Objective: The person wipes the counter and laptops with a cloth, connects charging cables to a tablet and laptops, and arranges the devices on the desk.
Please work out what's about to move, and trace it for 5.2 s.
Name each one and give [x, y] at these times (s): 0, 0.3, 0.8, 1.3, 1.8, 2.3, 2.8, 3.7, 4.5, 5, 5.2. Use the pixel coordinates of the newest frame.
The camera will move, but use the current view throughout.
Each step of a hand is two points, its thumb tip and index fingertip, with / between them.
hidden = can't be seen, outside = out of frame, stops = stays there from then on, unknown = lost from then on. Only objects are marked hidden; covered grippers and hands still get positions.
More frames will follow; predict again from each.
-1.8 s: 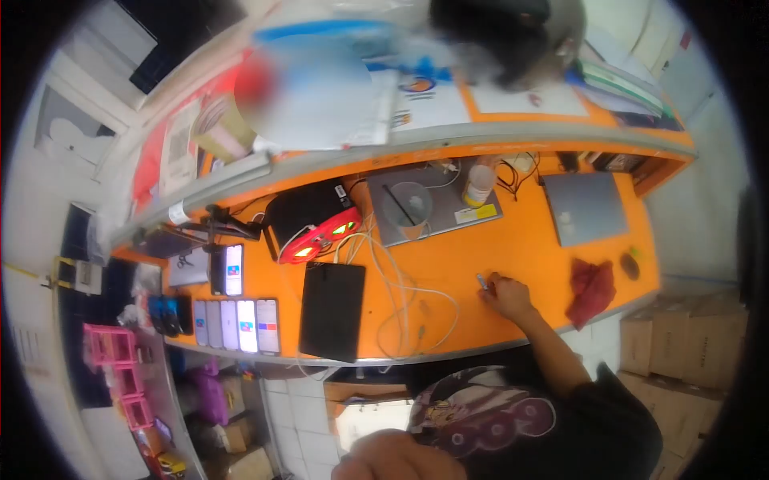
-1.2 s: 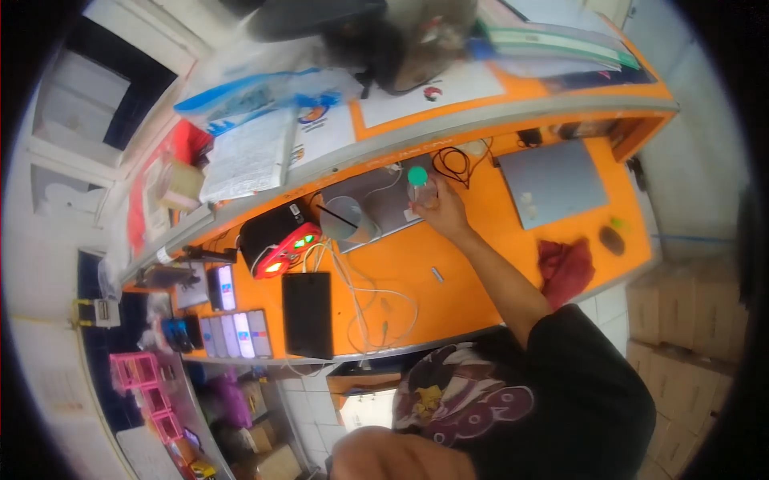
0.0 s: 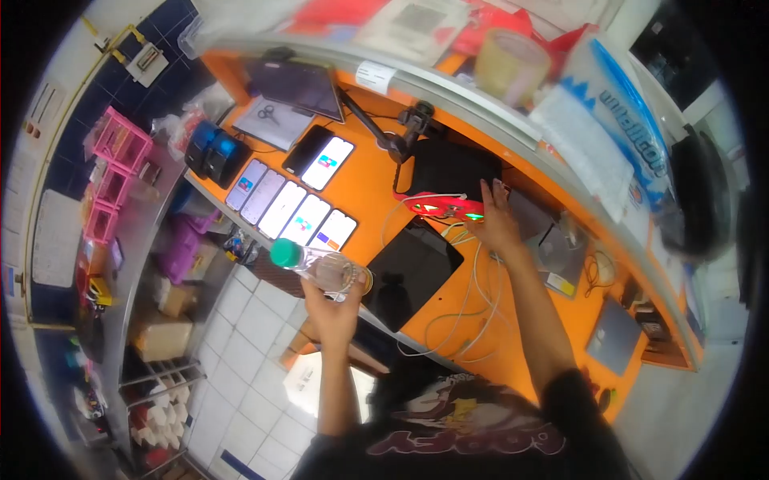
clear plastic bottle with green cap: [322, 269] [301, 257] [324, 182] [347, 154] stops
red speaker with coloured lights: [445, 208] [437, 194] [416, 174] [433, 182] stops
black tablet: [411, 272] [411, 272] [411, 272] [407, 271] [394, 294] [285, 390] [276, 425] [377, 303] [388, 259] [397, 260] [397, 260]
clear plastic cup with black straw: [560, 250] [560, 250] [560, 250] [560, 250] [560, 250] [560, 250] [560, 250] [560, 250] [560, 250] [566, 301] [620, 367]
bunch of white charging cables: [478, 306] [478, 306] [478, 306] [478, 306] [478, 306] [478, 306] [435, 280] [494, 311] [481, 323] stops
white tablet charging cable: hidden hidden hidden [491, 244] [492, 259] [358, 405] [320, 435] [430, 301] [432, 258] hidden hidden
left hand: [361, 278]/[326, 260] [342, 267]/[309, 255] [354, 190]/[326, 180] [369, 196]/[342, 186] [384, 285]/[367, 276] [261, 375]/[274, 381] [246, 415]/[257, 408] [361, 278]/[337, 283] [378, 236]/[357, 241] [418, 265]/[403, 259] [490, 313]/[484, 306]
right hand: [467, 223]/[483, 185] [452, 208]/[476, 172] [429, 185]/[459, 155] [445, 260]/[462, 246] [436, 267]/[437, 266] [516, 349]/[493, 351] [369, 322]/[366, 311] [480, 374]/[482, 369] [529, 282]/[566, 271] [551, 311]/[582, 292] [609, 362]/[627, 365]

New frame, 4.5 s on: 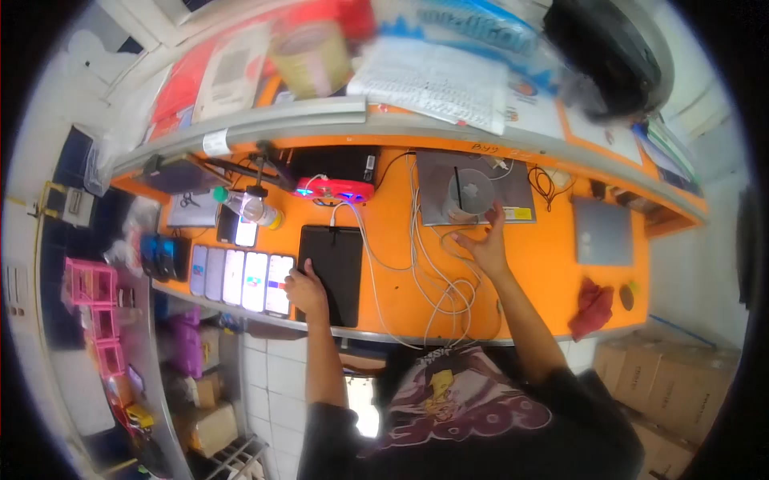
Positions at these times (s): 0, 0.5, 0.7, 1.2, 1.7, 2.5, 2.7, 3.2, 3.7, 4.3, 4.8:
clear plastic cup with black straw: [470, 197] [498, 233] [605, 264] [660, 249] stops
silver-blue laptop: [602, 232] [602, 232] [602, 232] [593, 232] [586, 234] [558, 267] stops
dark red cloth: [591, 308] [591, 308] [591, 308] [591, 308] [588, 307] [612, 230] [589, 218] [583, 224] [583, 224] [583, 224] [606, 214]
black computer mouse: [626, 296] [626, 296] [626, 296] [626, 296] [626, 296] [626, 296] [626, 296] [623, 293] [587, 185] hidden hidden
left hand: [309, 261]/[297, 273] [337, 273]/[324, 274] [421, 283]/[414, 279] [583, 244]/[570, 236] [579, 242]/[567, 238] [534, 284]/[526, 279] [534, 284]/[527, 279] [539, 283]/[520, 271] [537, 282]/[525, 275] stops
right hand: [458, 233]/[490, 203] [490, 250]/[517, 215] [590, 266]/[615, 257] [650, 248]/[660, 255] [599, 311]/[611, 302] [615, 210]/[626, 211] [595, 213]/[599, 202] [620, 301]/[628, 284] [591, 194]/[593, 177] [586, 193]/[585, 182] [613, 230]/[619, 220]

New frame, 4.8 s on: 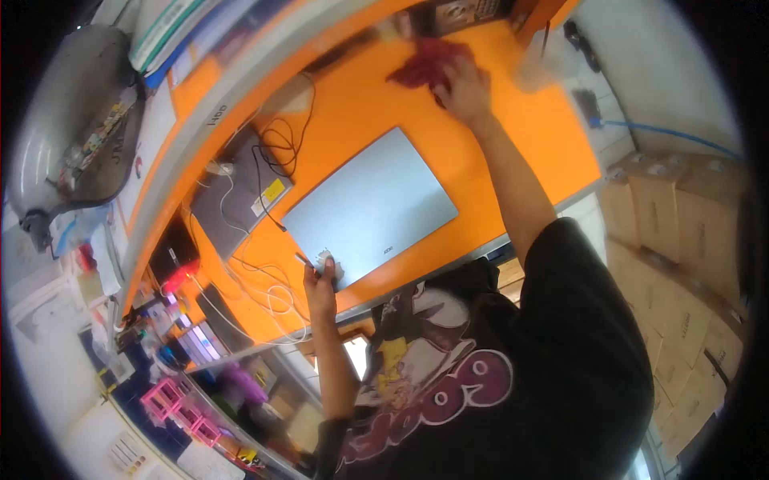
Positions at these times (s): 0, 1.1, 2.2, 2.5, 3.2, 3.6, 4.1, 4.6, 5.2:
silver-blue laptop: [370, 208] [371, 210] [413, 119] [428, 105] [415, 109] stops
dark red cloth: [435, 66] [494, 116] [501, 215] [424, 237] [342, 249] [353, 246] [354, 253] stops
small blue and silver stick: [302, 261] [302, 261] [302, 261] [302, 261] [302, 261] [302, 261] [285, 254] stops
bunch of white charging cables: [274, 298] [274, 298] [274, 298] [274, 298] [274, 298] [274, 298] [259, 303] [239, 291] [248, 342]
grey cable with white charger: hidden hidden hidden hidden [277, 265] [277, 265] [277, 265] [231, 237] [257, 310]
left hand: [330, 261]/[324, 254] [327, 261]/[323, 253] [368, 163]/[359, 159] [389, 141]/[373, 150] [329, 276]/[318, 272] [363, 266]/[347, 246] [260, 290]/[237, 306] [234, 309]/[231, 309] [276, 371]/[276, 368]
right hand: [440, 90]/[442, 67] [493, 140]/[494, 117] [510, 250]/[507, 228] [435, 270]/[420, 250] [352, 260]/[342, 240] [275, 246]/[269, 238] [279, 260]/[275, 256] stops

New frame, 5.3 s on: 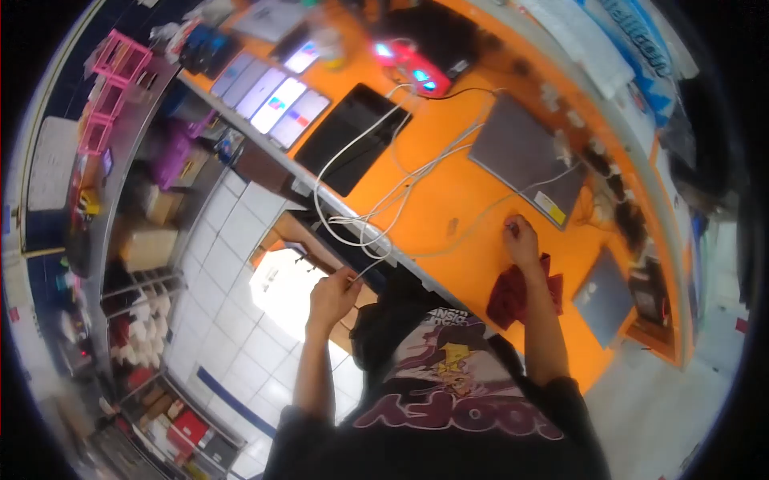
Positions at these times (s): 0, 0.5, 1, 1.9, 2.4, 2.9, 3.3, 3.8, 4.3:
dark grey laptop with yellow sticker: [529, 158] [529, 158] [529, 158] [529, 158] [531, 174] [533, 220] [535, 221] [536, 240] [537, 244]
bunch of white charging cables: [384, 206] [390, 195] [411, 246] [431, 207] [437, 197] [455, 167] [471, 153] [469, 148] [452, 146]
grey cable with white charger: [463, 238] [563, 227] stops
left hand: [360, 280]/[354, 279] [402, 224]/[374, 194] [401, 262]/[396, 254] [452, 220]/[446, 209] [493, 160]/[477, 160] [478, 180]/[464, 170] [468, 162]/[456, 159] [465, 149]/[458, 160] [447, 145]/[441, 149]
right hand: [507, 228]/[509, 223] [505, 227]/[506, 226] [507, 228]/[507, 227] [520, 206]/[516, 207] [540, 204]/[533, 202] [548, 244]/[545, 237] [550, 254]/[546, 246] [548, 273]/[544, 267] [548, 276]/[544, 268]

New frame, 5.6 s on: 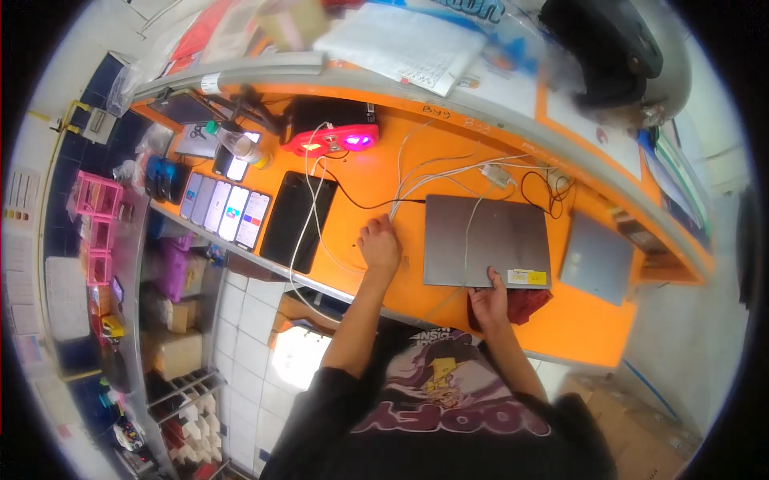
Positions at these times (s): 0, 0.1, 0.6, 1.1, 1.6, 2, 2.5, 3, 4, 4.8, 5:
dark grey laptop with yellow sticker: [487, 242] [487, 242] [491, 243] [491, 245] [491, 244] [491, 245] [493, 245] [492, 245] [501, 242] [497, 248] [503, 251]
bunch of white charging cables: [392, 216] [393, 207] [387, 209] [387, 209] [404, 216] [377, 182] [369, 189] [369, 183] [387, 200] stops
black laptop charging cable: [399, 200] [399, 200] [410, 196] [365, 188] [396, 142] [396, 142] [396, 142] [395, 143] [429, 197] [430, 200] [435, 202]
left hand: [392, 227]/[383, 214] [398, 215]/[388, 206] [428, 195]/[434, 201] [382, 184]/[383, 194] [413, 230]/[393, 227] [375, 189]/[373, 182] [390, 202]/[377, 187] [392, 174]/[374, 158] [429, 199]/[429, 197] [428, 201]/[427, 200] [434, 202]/[435, 201]
right hand: [494, 269]/[490, 262] [495, 268]/[491, 261] [502, 275]/[500, 270] [501, 276]/[496, 269] [502, 277]/[498, 269] [501, 275]/[497, 266] [499, 273]/[496, 265] [500, 272]/[496, 266] [513, 273]/[507, 265] [505, 277]/[501, 269] [509, 279]/[505, 269]

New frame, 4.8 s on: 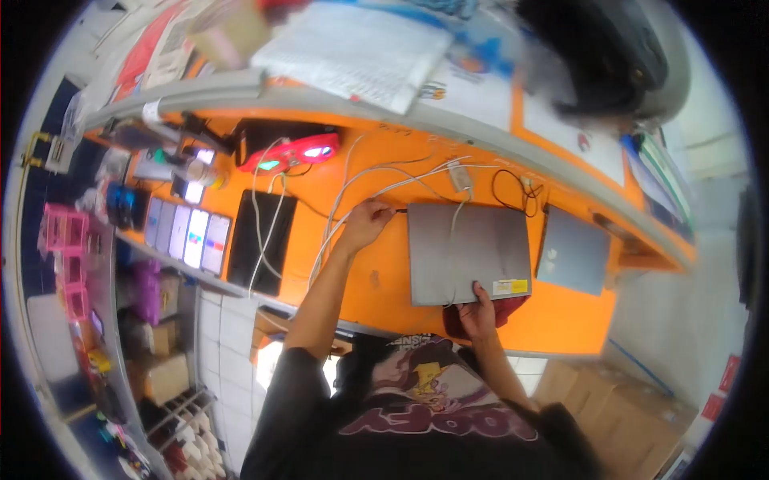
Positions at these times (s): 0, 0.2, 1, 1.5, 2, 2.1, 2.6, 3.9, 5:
dark red cloth: [484, 316] [484, 316] [484, 316] [500, 315] [496, 314] [473, 304] [461, 318] [504, 311] [504, 311]
dark grey laptop with yellow sticker: [469, 252] [466, 256] [470, 220] [471, 216] stops
small blue and silver stick: [417, 264] [417, 264] [417, 264] [417, 264] [417, 264] [417, 264] hidden [352, 225] [352, 222]
black laptop charging cable: [394, 210] [400, 211] [339, 188] [339, 188] [339, 188] [339, 188] [339, 188] hidden hidden
left hand: [392, 213]/[392, 211] [398, 213]/[399, 211] [434, 215]/[428, 210] [436, 212]/[424, 209] [428, 221]/[405, 222] [412, 241]/[396, 243] [403, 319]/[396, 311] [362, 235]/[358, 225] [362, 237]/[359, 224]
right hand: [479, 284]/[474, 274] [482, 285]/[478, 274] [480, 252]/[469, 247] [487, 325]/[500, 307] [488, 314]/[501, 293] [464, 308]/[473, 283] [459, 338]/[452, 324] [501, 160]/[502, 153] [521, 196]/[516, 181]

